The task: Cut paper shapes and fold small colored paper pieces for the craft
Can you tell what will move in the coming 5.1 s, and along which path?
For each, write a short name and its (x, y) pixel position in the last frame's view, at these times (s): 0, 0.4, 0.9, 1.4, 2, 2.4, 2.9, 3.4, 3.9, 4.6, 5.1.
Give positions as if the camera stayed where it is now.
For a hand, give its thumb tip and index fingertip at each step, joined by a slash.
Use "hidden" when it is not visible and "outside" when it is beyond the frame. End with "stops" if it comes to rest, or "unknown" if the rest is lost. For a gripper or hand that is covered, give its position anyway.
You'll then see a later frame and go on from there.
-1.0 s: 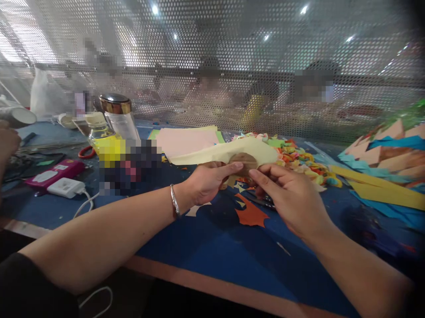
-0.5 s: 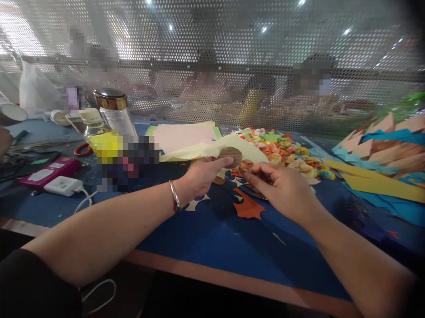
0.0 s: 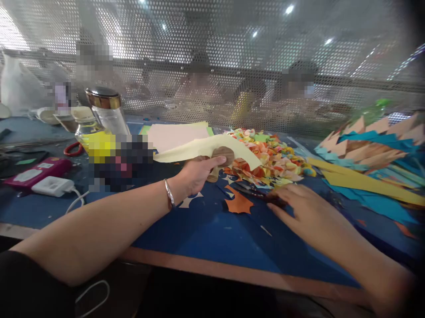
pale yellow paper sheet: (206, 148) (205, 149) (202, 153) (201, 155) (208, 158) (208, 156) (210, 156) (212, 156) (209, 151) (216, 150) (234, 150)
large wooden disc: (223, 156) (222, 156) (221, 160) (221, 161) (232, 167) (232, 165) (233, 165) (234, 166) (232, 165) (234, 167) (241, 172)
small scissors: (259, 193) (270, 199) (258, 193) (257, 178) (253, 171) (252, 171) (252, 171) (255, 172) (259, 173) (262, 176) (265, 180)
left hand: (230, 156)/(224, 158) (227, 155)/(225, 155) (227, 159)/(226, 160) (227, 159)/(226, 158) (239, 164)/(235, 160) (241, 161)/(236, 161) unknown
right hand: (271, 202)/(270, 202) (271, 204)/(275, 209) (261, 200)/(258, 195) (260, 182)/(258, 197) (256, 170)/(253, 192) (254, 169)/(253, 192) (255, 170)/(251, 191) (258, 172)/(252, 192) (267, 173)/(257, 197) (270, 174)/(264, 199) (270, 177)/(266, 200)

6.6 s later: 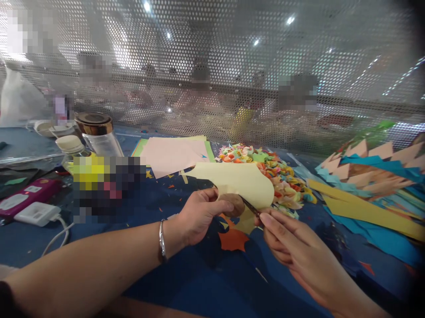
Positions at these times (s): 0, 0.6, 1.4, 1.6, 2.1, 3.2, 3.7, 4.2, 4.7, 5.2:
pale yellow paper sheet: (239, 181) (243, 186) (246, 188) (248, 192) (250, 196) (247, 194) (246, 191) (246, 189) (242, 187) (240, 187)
large wooden disc: (231, 204) (233, 207) (235, 210) (236, 211) (237, 211) (238, 218) (237, 217) (236, 213) (233, 211) (231, 209)
small scissors: (256, 212) (261, 213) (263, 215) (263, 215) (267, 216) (263, 216) (260, 215) (258, 212) (256, 209) (255, 207)
left hand: (242, 206)/(237, 206) (248, 208)/(229, 211) (247, 212)/(231, 211) (248, 212)/(232, 212) (250, 215)/(235, 211) (255, 223)/(243, 219) (252, 223)/(238, 218) (249, 219)/(237, 213) (249, 217)/(227, 219) (245, 214)/(233, 211)
right hand: (262, 213)/(260, 232) (267, 214)/(263, 231) (271, 216)/(266, 232) (271, 216)/(263, 227) (274, 219)/(269, 231) (267, 222)/(268, 232) (264, 215)/(263, 227) (263, 212)/(262, 227) (260, 213)/(261, 228) (260, 209)/(256, 221)

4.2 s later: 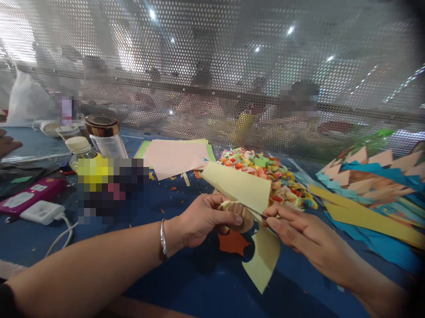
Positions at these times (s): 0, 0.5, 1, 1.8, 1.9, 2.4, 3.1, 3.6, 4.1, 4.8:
pale yellow paper sheet: (250, 193) (246, 191) (244, 190) (243, 188) (240, 187) (248, 197) stops
large wooden disc: (239, 216) (236, 214) (234, 212) (234, 209) (235, 209) (237, 215) (236, 215) (235, 212) stops
small scissors: (260, 216) (258, 213) (257, 211) (255, 208) (254, 207) (256, 199) (255, 214) (256, 213) (257, 214) (260, 215)
left hand: (251, 222)/(239, 217) (252, 220)/(229, 222) (248, 217)/(236, 214) (249, 214)/(241, 211) (249, 213)/(241, 210) (253, 221)/(248, 219) (252, 219)/(239, 213) (250, 217)/(239, 214) (254, 221)/(243, 217) (250, 219)/(245, 215)
right hand: (266, 216)/(264, 231) (263, 216)/(263, 232) (262, 213)/(258, 225) (260, 207)/(256, 222) (258, 207)/(256, 220) (259, 205)/(254, 208) (260, 218)/(254, 225) (264, 218)/(256, 226) (265, 217)/(258, 229) (267, 218)/(261, 230)

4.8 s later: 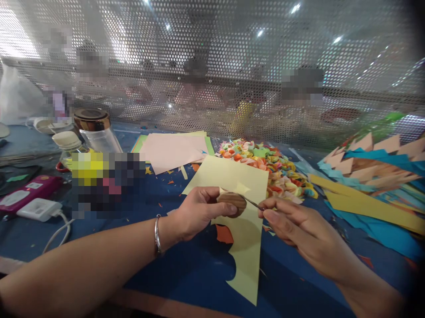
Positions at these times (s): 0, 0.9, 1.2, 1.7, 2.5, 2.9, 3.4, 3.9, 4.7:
large wooden disc: (232, 204) (232, 207) (231, 207) (234, 205) (235, 187) (234, 190) (233, 192) stops
left hand: (246, 210)/(241, 207) (247, 215)/(241, 214) (247, 218)/(243, 214) (254, 224)/(238, 212) (249, 213)/(241, 210) (252, 217)/(244, 217) (250, 218)/(245, 219) (244, 218)/(230, 217) (240, 218)/(226, 220)
right hand: (263, 209)/(258, 221) (263, 213)/(258, 224) (262, 214)/(258, 225) (264, 206)/(255, 211) (264, 208)/(259, 213) (260, 213)/(255, 219) (259, 214)/(254, 222) (261, 214)/(257, 223) (259, 216)/(255, 226)

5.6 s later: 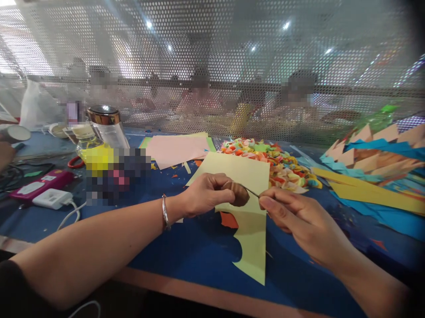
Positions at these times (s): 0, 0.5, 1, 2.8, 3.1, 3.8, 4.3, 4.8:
pale yellow paper sheet: (244, 177) (244, 177) (244, 177) hidden (234, 145) (243, 126) (251, 141) (254, 137)
large wooden disc: (236, 193) (235, 196) (223, 215) (209, 223) stops
small scissors: (257, 196) (256, 197) (263, 185) hidden (280, 173) (277, 155) (285, 157) (286, 157)
small wooden disc: hidden hidden hidden (210, 190) (210, 190) (210, 190) (212, 190) (220, 170)
left hand: (243, 201)/(225, 202) (241, 203)/(225, 204) (223, 224)/(231, 215) unknown
right hand: (260, 197)/(263, 216) (258, 198)/(262, 216) (263, 188)/(265, 200) unknown

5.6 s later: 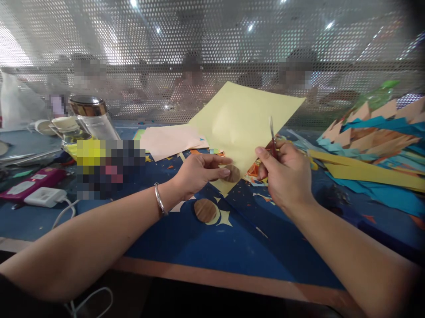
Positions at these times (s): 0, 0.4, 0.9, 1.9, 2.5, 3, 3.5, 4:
pale yellow paper sheet: (243, 124) (226, 148) (219, 151) (215, 152) (214, 152) (214, 153) (210, 152) (210, 152)
small scissors: (273, 143) (268, 142) (236, 167) (243, 158) (243, 158) (244, 155) (234, 169) (234, 168)
small wooden disc: (232, 174) (231, 180) (226, 174) (227, 172) (228, 169) (227, 168) (223, 171) (222, 170)
left hand: (233, 172)/(233, 163) (232, 180)/(227, 166) (226, 173)/(212, 157) (223, 165)/(211, 153) (226, 162)/(208, 155) (226, 165)/(220, 170) (222, 167)/(216, 172) (218, 164)/(217, 169)
right hand: (254, 147)/(264, 155) (251, 148)/(257, 151) (226, 173)/(230, 167) (232, 167)/(237, 169) (229, 167)/(243, 175) (232, 164)/(241, 172) (222, 178)/(226, 164) (221, 178)/(227, 165)

